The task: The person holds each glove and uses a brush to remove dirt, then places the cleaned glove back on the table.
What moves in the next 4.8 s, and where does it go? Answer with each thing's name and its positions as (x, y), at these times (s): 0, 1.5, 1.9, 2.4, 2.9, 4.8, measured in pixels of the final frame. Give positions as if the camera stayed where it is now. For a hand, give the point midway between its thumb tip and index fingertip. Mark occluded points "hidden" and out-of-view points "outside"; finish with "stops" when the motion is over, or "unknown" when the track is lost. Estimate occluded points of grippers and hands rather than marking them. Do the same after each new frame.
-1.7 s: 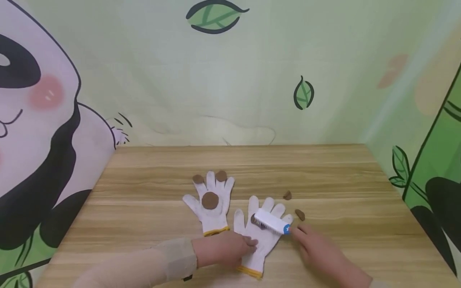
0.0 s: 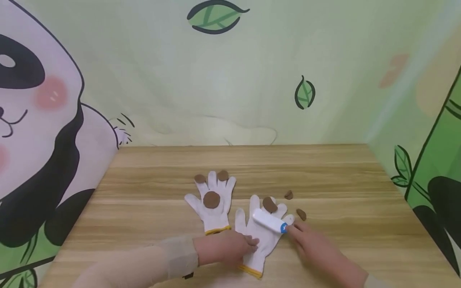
white brush with blue handle: (274, 224) (290, 204) (295, 198) (304, 190) (305, 191) (281, 190)
white glove with yellow cuff: (261, 236) (262, 234) (262, 234) (260, 231) (258, 229) (254, 175)
white glove with yellow cuff: (212, 203) (212, 203) (212, 203) (212, 203) (212, 203) (207, 194)
large round brown dirt patch: (269, 205) (281, 189) (277, 189) stops
large round brown dirt patch: (212, 199) (212, 199) (212, 199) (212, 199) (212, 199) (205, 191)
small brown dirt patch: (223, 174) (223, 174) (223, 174) (223, 174) (223, 174) (207, 168)
small brown dirt patch: (200, 178) (200, 178) (200, 178) (200, 178) (200, 178) (187, 176)
right hand: (283, 224) (294, 211) (300, 206) (308, 201) (309, 200) (284, 199)

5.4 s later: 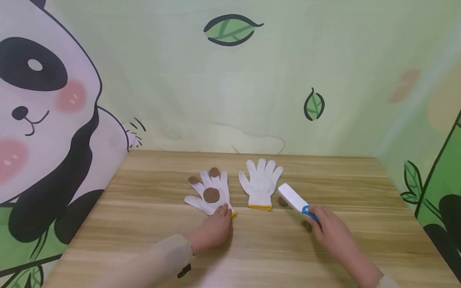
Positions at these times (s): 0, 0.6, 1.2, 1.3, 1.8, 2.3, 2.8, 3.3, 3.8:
white brush with blue handle: (297, 202) (293, 206) (300, 204) (300, 204) (304, 203) (309, 201) (304, 213) (295, 229) (300, 251)
white glove with yellow cuff: (212, 198) (215, 211) (227, 246) (228, 248) (251, 257) (264, 257) (259, 247) stops
large round brown dirt patch: (211, 195) (214, 208) (226, 244) (227, 246) (250, 254) (263, 255) (256, 243) stops
small brown dirt patch: (214, 172) (221, 183) (241, 213) (243, 215) (273, 229) (295, 241) (290, 235) stops
small brown dirt patch: (193, 180) (199, 188) (214, 214) (217, 216) (246, 220) (270, 221) (268, 214) stops
left hand: (227, 211) (225, 229) (238, 281) (239, 283) outside (247, 287) (241, 267) (248, 259) (269, 253)
right hand: (300, 211) (297, 215) (304, 214) (304, 214) (308, 213) (313, 212) (309, 223) (302, 238) (306, 259)

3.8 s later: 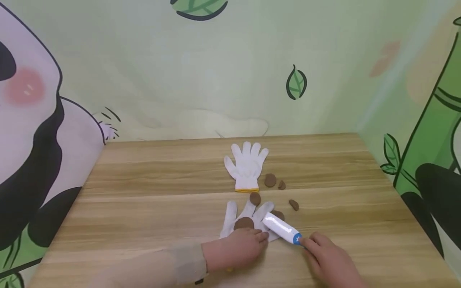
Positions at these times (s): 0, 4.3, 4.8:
white brush with blue handle: (286, 231) (304, 216) (289, 225)
small brown dirt patch: (277, 217) (299, 197) (306, 185)
small folded brown dirt clump: (294, 205) (305, 199) (369, 208)
right hand: (293, 239) (303, 226) (295, 232)

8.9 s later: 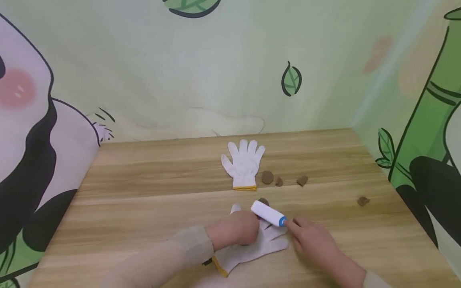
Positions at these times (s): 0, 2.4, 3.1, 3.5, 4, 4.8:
white brush with blue handle: (272, 216) (301, 189) (304, 186) (310, 186) (311, 188) (307, 193)
white glove with yellow cuff: (249, 240) (251, 238) (251, 237) (250, 237) (250, 236) (263, 227)
large round brown dirt patch: (246, 235) (246, 235) (246, 235) (246, 235) (247, 237) (261, 227)
small brown dirt patch: (264, 202) (287, 189) stops
left hand: (246, 226) (252, 217) (244, 223) (230, 244) (231, 249) (245, 238)
right hand: (282, 220) (303, 199) (307, 196) (311, 197) (313, 198) (307, 204)

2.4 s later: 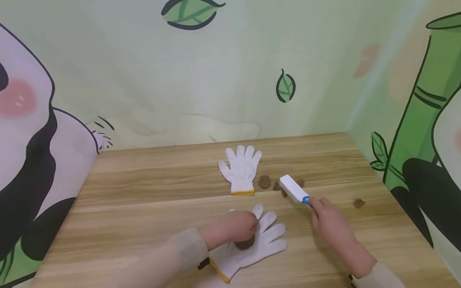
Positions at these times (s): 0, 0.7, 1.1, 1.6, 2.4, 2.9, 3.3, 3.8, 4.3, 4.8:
white brush with blue handle: (297, 192) (300, 189) (306, 189) (307, 190) (303, 195) (268, 238) (279, 221) (278, 222) (269, 231) (287, 212)
white glove with yellow cuff: (249, 242) (250, 241) (248, 241) (248, 240) (261, 230) (264, 228) stops
large round brown dirt patch: (245, 240) (245, 240) (245, 240) (245, 238) (259, 227) (261, 223) (262, 220) (263, 219) (266, 216) (267, 214)
left hand: (250, 221) (242, 227) (229, 248) (230, 253) (244, 242) stops
right hand: (300, 202) (304, 199) (308, 199) (309, 200) (304, 207) (278, 244) (284, 231) (284, 230) (279, 236) (289, 222)

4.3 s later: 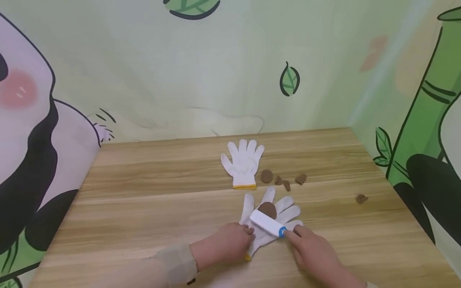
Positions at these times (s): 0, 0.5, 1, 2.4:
white brush with blue handle: (271, 226) (289, 207) (272, 223) (297, 201)
large round brown dirt patch: (267, 211) (268, 209) (268, 209) (284, 186)
right hand: (281, 231) (291, 217) (280, 227) (301, 211)

